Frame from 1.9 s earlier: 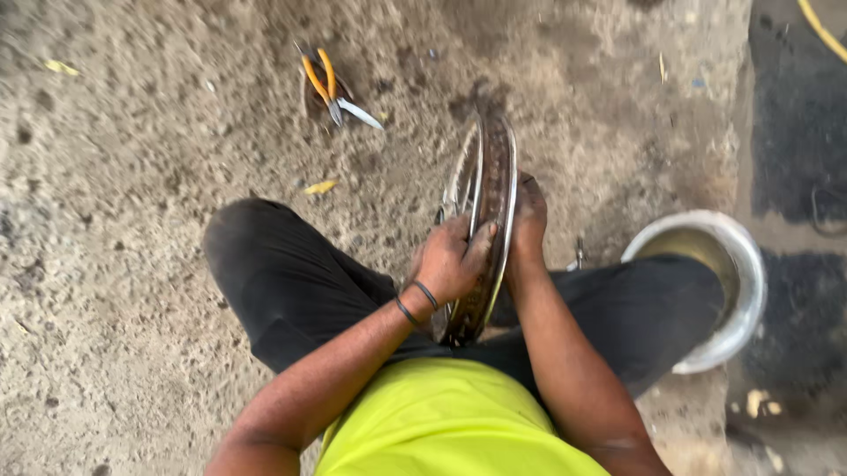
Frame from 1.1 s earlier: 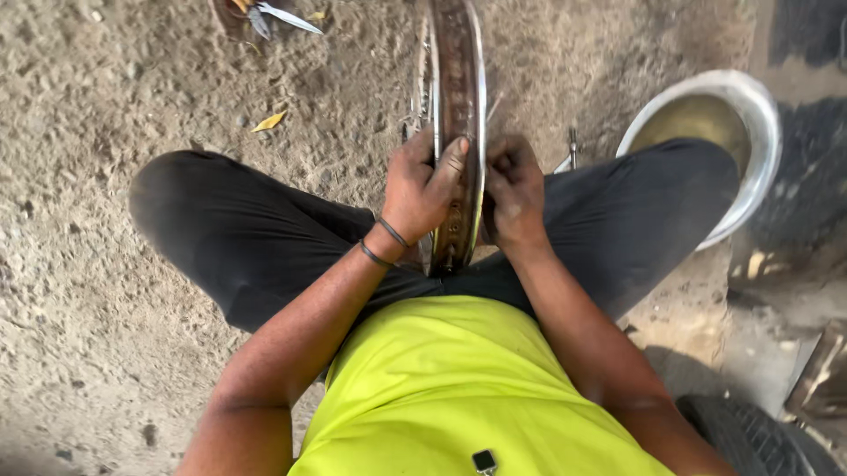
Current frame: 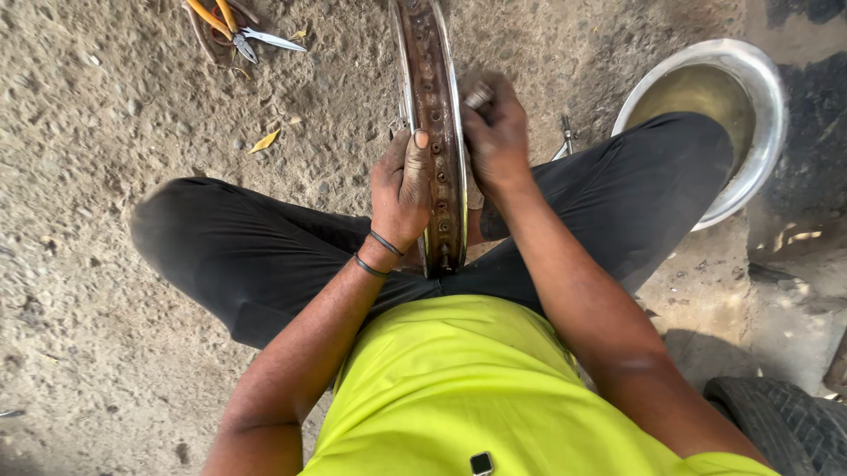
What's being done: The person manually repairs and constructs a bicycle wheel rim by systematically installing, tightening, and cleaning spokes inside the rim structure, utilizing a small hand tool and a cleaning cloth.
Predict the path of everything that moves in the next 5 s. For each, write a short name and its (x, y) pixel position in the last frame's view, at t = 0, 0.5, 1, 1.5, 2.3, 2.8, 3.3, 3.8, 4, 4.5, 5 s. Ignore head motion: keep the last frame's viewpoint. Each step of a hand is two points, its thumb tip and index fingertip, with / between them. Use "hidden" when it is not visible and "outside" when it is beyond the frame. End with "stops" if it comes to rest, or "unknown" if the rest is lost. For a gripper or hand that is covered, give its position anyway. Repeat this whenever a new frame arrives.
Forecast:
spoked metal wheel rim: (434, 130) (430, 137) (338, 167) (335, 159) (339, 155) (341, 159) (335, 160) (335, 156) (333, 159) (361, 162) (351, 168)
small steel spoke wrench: (476, 97) (478, 170) (398, 169) (317, 168) (311, 153) (302, 151) (305, 155) (300, 130) hidden hidden hidden
left hand: (419, 138)/(433, 149) (422, 140)/(428, 161) (246, 158)/(273, 164) (231, 161)/(268, 167) (245, 151)/(284, 153) (243, 155)/(277, 155) (241, 158)/(276, 159) (243, 156)/(265, 143) (241, 156)/(241, 135) (311, 126)/(270, 85) (300, 213)/(280, 196)
right hand: (458, 105)/(466, 79) (515, 124)/(485, 125) (292, 204)/(304, 193) (326, 177)/(326, 167) (321, 144)/(323, 146) (318, 129)/(320, 131) (317, 148)/(321, 141) (299, 124)/(300, 111) (267, 115)/(267, 107) (282, 90)/(269, 91) (307, 108)/(289, 99)

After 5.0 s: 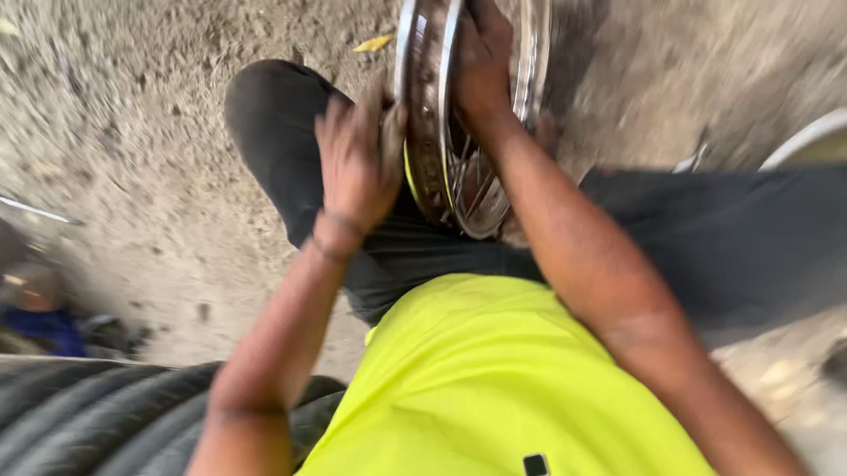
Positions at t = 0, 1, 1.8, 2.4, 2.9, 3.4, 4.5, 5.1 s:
spoked metal wheel rim: (470, 99) (493, 72) (483, 88) (479, 84) (472, 79) (478, 91) (468, 87) (470, 86)
small steel spoke wrench: hidden (513, 90) (451, 83) (476, 100) (476, 54) (452, 28) (434, 11) (459, 61)
left hand: (405, 128)/(391, 103) (463, 138)/(467, 117) (407, 53)/(425, 66) (412, 68)/(419, 65) (412, 73)/(418, 67) (398, 60)/(410, 84) (370, 51)/(406, 66) (377, 54)/(401, 61)
right hand: (454, 15)/outside (490, 109)/(475, 100) (459, 83)/(460, 83) (468, 115)/(468, 97) (493, 51)/(513, 28) (452, 19)/(450, 10) outside (453, 71)/(450, 61)

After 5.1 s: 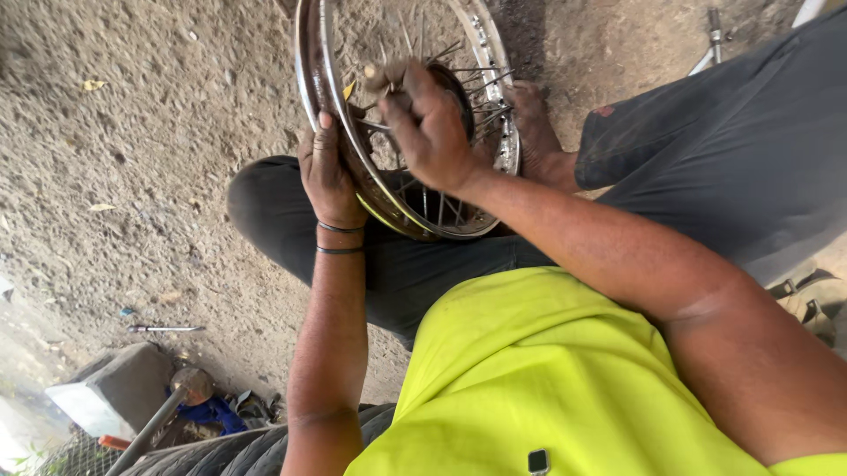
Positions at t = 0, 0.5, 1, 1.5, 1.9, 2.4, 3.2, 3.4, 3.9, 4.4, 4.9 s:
spoked metal wheel rim: (408, 106) (405, 103) (408, 106) (406, 105) (405, 101) (405, 97) (403, 88) (400, 90) (409, 90) stops
small steel spoke wrench: (386, 90) (391, 109) (395, 127) (381, 140) (368, 36) (382, 132) (384, 131) (388, 122) (374, 24) (395, 106) hidden
left hand: (318, 118)/(344, 111) (330, 117)/(362, 114) (330, 114)/(361, 112) (330, 118)/(357, 116) (329, 116)/(358, 122) (335, 112)/(356, 114) (337, 112)/(363, 109) (339, 111)/(365, 113) (345, 105)/(368, 119) (346, 105)/(369, 107) (350, 101)/(372, 107)
right hand: (385, 101)/(380, 93) outside (404, 131)/(417, 118) (402, 154)/(407, 144) (351, 38)/(342, 29) (394, 146)/(400, 138) (394, 141)/(397, 129) (401, 134)/(401, 127) (366, 32)/(357, 16) (404, 112)/(409, 106) (374, 41)/(375, 29)

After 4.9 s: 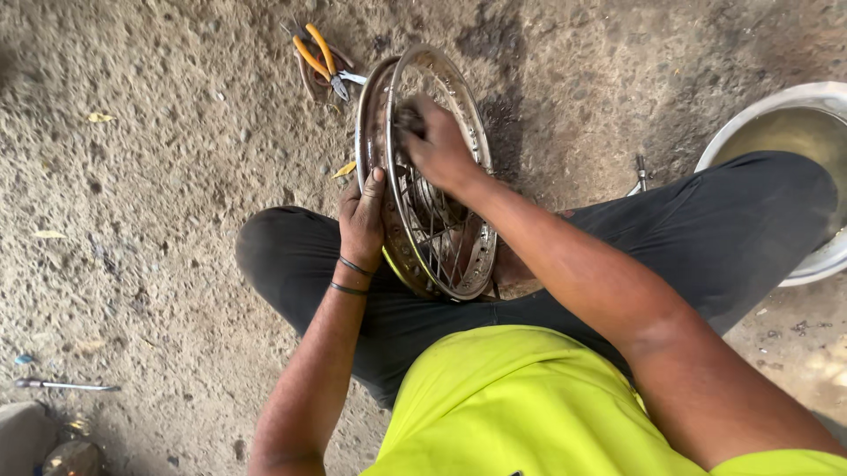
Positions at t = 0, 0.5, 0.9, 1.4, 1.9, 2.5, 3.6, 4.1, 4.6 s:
right hand: (401, 132)/(402, 124) (413, 210)/(420, 204) (413, 212)/(418, 201) (424, 203)/(426, 194) (406, 118)/(399, 106) (414, 126)/(411, 109) (428, 180)/(426, 175) (437, 198)/(453, 194) (433, 159)/(442, 156)

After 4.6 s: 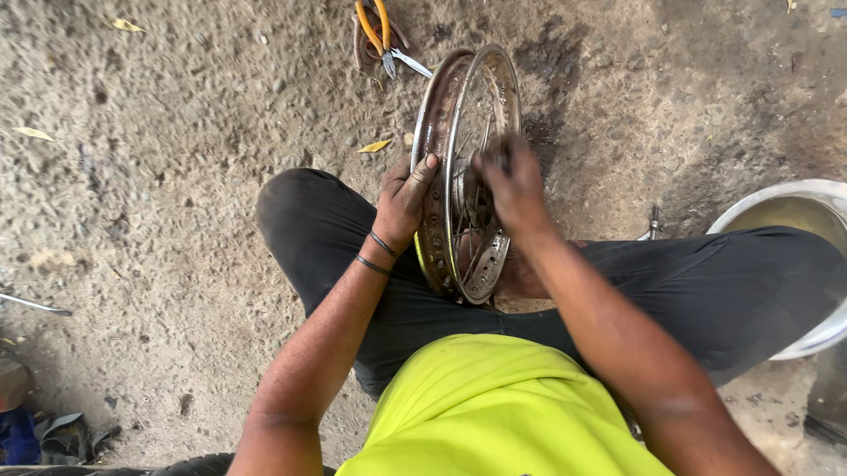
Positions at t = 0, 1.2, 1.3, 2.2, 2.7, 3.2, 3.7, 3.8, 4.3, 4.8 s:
spoked metal wheel rim: (466, 173) (465, 177) (465, 192) (466, 177) stops
small steel spoke wrench: hidden (472, 165) (472, 159) (468, 108) (501, 147) (495, 156) (490, 165) (487, 162) (495, 135) hidden
right hand: (476, 159)/(484, 158) (466, 160)/(478, 157) (467, 204)/(476, 198) (458, 119)/(458, 100) (472, 148)/(484, 136) (468, 197)/(477, 190) (482, 160)/(485, 157) (479, 161)/(485, 156) (476, 140)/(477, 134) (475, 194)/(484, 189)

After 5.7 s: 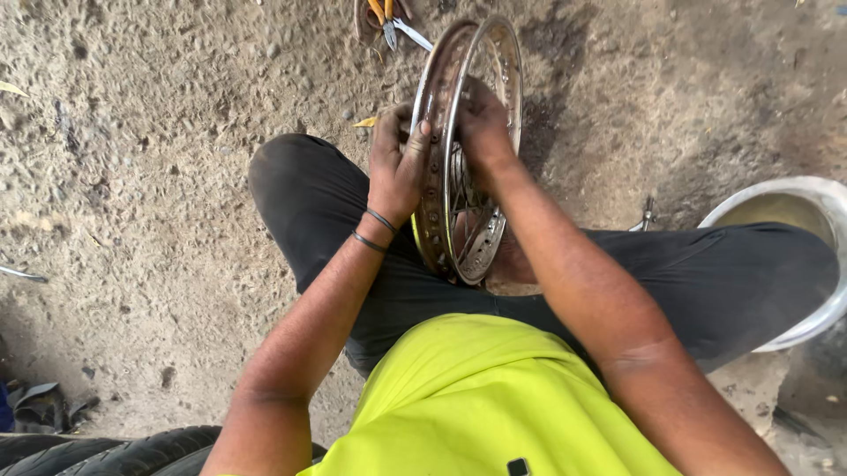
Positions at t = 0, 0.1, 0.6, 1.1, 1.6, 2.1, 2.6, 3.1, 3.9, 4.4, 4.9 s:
spoked metal wheel rim: (466, 149) (464, 150) (465, 155) (465, 152) (495, 159) (549, 167) (539, 174) (558, 185) (545, 182) stops
small steel spoke wrench: hidden hidden hidden hidden hidden (564, 152) (580, 156) hidden hidden (575, 180) (583, 187)
left hand: (424, 125)/(414, 111) (427, 126)/(410, 89) (427, 151)/(406, 135) (393, 177)/(402, 176) (496, 153)/(501, 142) (559, 182)/(553, 153) (526, 165)/(538, 144) (545, 178)/(558, 170) (538, 178)/(551, 169) (534, 177)/(543, 167) (542, 179)/(552, 175)
right hand: (452, 103)/(454, 76) (448, 109)/(450, 82) (432, 116)/(425, 122) (441, 115)/(432, 107) (529, 131)/(519, 128) (585, 141)/(578, 146) (577, 160)/(578, 160) (566, 168)/(601, 205) (561, 170)/(591, 190) (555, 179)/(585, 172) (560, 171)/(594, 186)

